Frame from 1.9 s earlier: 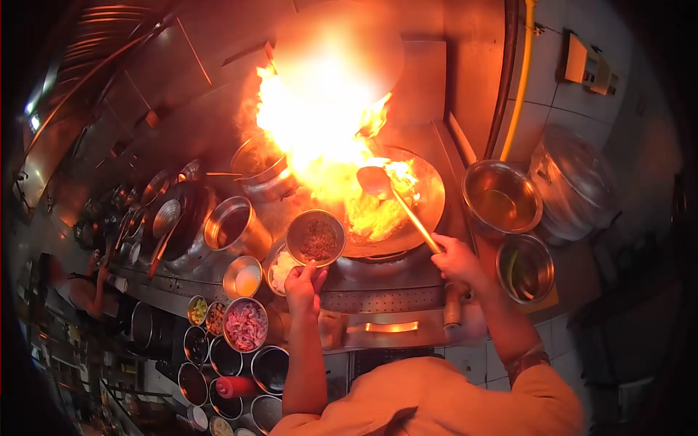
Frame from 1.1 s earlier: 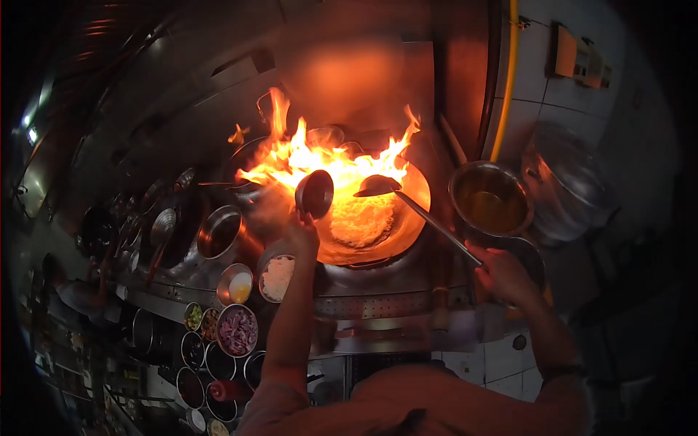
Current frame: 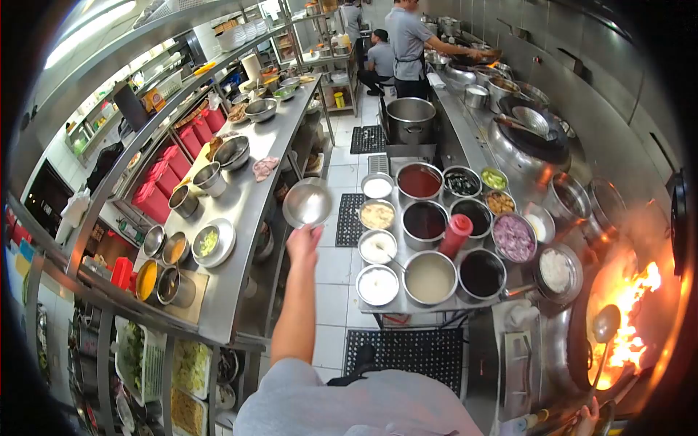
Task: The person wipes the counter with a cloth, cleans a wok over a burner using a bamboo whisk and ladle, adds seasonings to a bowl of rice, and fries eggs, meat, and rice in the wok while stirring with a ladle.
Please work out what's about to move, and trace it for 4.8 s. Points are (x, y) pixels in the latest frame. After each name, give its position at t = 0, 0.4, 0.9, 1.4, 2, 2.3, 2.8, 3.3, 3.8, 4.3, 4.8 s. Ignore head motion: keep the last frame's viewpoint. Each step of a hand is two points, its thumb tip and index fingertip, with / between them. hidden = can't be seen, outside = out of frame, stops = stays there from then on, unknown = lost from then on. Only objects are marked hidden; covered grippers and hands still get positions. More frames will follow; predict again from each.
long metal ladle with wooden grip: (603, 354) (602, 363) (608, 362) (619, 363) (612, 376) (619, 382) (612, 375) (618, 368) (611, 360) (613, 375) (605, 405)
small steel meat bowl: (308, 204) (240, 209) hidden hidden hidden hidden hidden hidden hidden hidden hidden
steel rice bowl: (556, 270) (556, 270) (556, 270) (556, 270) (556, 270) (556, 270) (556, 270) (549, 270) (553, 270) (598, 269) (616, 331)
left hand: (311, 224)/(311, 223) (245, 212)/(247, 213) (479, 329)/(484, 321) (593, 368)/(600, 357) (589, 369)/(587, 365) (589, 362)/(588, 356) (588, 334)/(594, 321) (533, 277)/(529, 270) (542, 267)/(541, 269) (586, 263)/(584, 265) (614, 318)/(616, 316)
right hand: (588, 401)/(593, 395) (591, 399)/(594, 390) (583, 410)/(594, 396) (590, 416)/(604, 399) (589, 435)/(604, 415) unknown

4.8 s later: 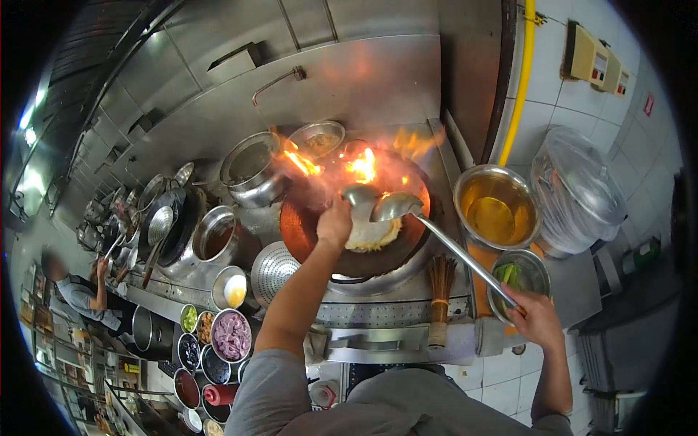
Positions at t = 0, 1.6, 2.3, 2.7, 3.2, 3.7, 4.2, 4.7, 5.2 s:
long metal ladle with wooden grip: (447, 242) hidden hidden (356, 156) (361, 165) (389, 194) (386, 169) (381, 178) (373, 192)
large black wok: (356, 220) (356, 220) (356, 220) (356, 220) (356, 220) (351, 208) (350, 206) (356, 225) (345, 239)
steel rice bowl: (360, 204) outside outside outside outside outside outside hidden hidden
steel bowl of chopped green vegetables: hidden outside outside (259, 301) (277, 286) stops
left hand: (341, 210)/(341, 204) outside outside (256, 327)/(255, 327) (362, 286)/(346, 270) (377, 287)/(367, 282) (369, 277)/(364, 269) (358, 297)/(353, 294) (361, 311)/(351, 312)
right hand: (513, 313)/(506, 284) (402, 292)/(396, 282) (363, 118)/(367, 120) (325, 81)/(343, 96) (353, 82)/(359, 93) (413, 146)/(412, 149) (401, 155)/(398, 156) (381, 95)/(375, 94) (375, 74)/(401, 98)

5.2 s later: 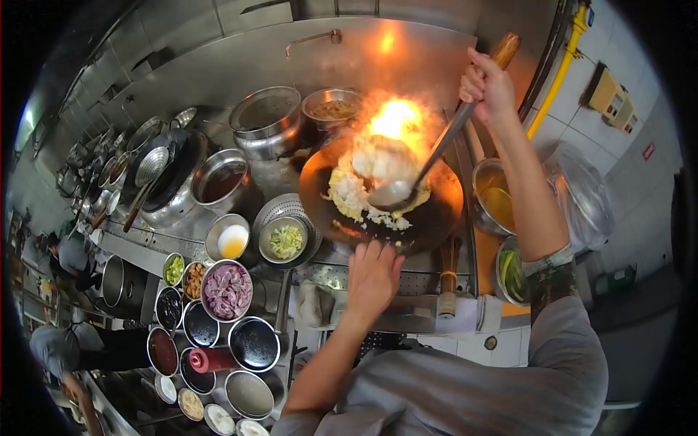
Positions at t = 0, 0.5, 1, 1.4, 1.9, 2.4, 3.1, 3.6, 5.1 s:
long metal ladle with wooden grip: (442, 145) (421, 130) (432, 147) (426, 144) (428, 142) (435, 131) (434, 139) (426, 147) (457, 134)
large black wok: (381, 194) (381, 179) (385, 198) (382, 195) (381, 177) (388, 186) (380, 198) (382, 178) (374, 185)
left hand: (400, 264)/(391, 264) (397, 238)/(389, 238) (396, 284)/(389, 283) (392, 278)/(383, 276) (393, 240)/(386, 237) (407, 250)/(400, 250) (386, 283)/(380, 281) (394, 240)/(386, 238) (398, 246)/(388, 242)
right hand: (473, 50)/(486, 75) (426, 62)/(433, 75) (461, 66)/(469, 83) (444, 75)/(455, 94) (451, 78)/(460, 95) (429, 46)/(442, 58) (441, 66)/(455, 84) (447, 78)/(459, 97) (509, 46)/(509, 63)

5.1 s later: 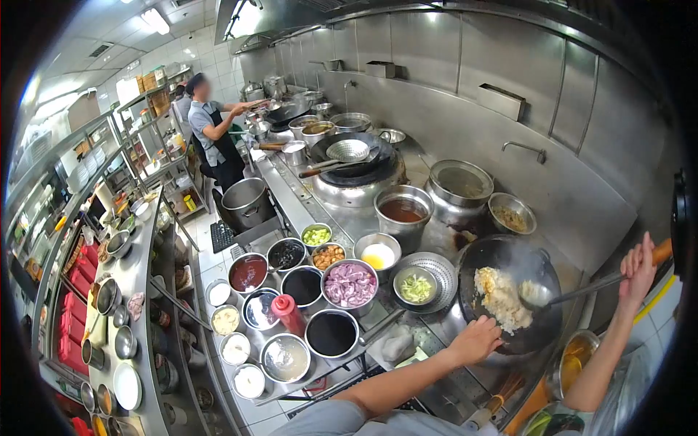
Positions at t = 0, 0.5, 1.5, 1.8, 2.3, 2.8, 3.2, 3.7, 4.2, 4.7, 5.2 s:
long metal ladle with wooden grip: (583, 290) (558, 284) (577, 291) (559, 293) (576, 291) (565, 292) (583, 289) (563, 277) (570, 290) (563, 294) (570, 291)
large black wok: (509, 294) (529, 294) (523, 301) (528, 293) (534, 306) (527, 295) (525, 294) (538, 293) (527, 302) (511, 301) (532, 287)
left hand: (497, 345)/(493, 338) (497, 343)/(493, 340) (481, 363)/(476, 358) (498, 342)/(494, 337) (505, 355)/(500, 350) (498, 350)/(494, 345) (490, 347)/(487, 340) (499, 340)/(495, 335) (476, 369)/(474, 363) (461, 370)/(460, 363) (493, 339)/(494, 331)
right hand: (643, 240)/(638, 253) (599, 240)/(598, 253) (618, 238)/(616, 259) (600, 255)/(599, 273) (609, 226)/(611, 244) (603, 235)/(604, 252) (626, 235)/(622, 261) (598, 233)/(598, 249) (611, 242)/(609, 258) (600, 248)/(600, 271) (606, 252)/(605, 269)

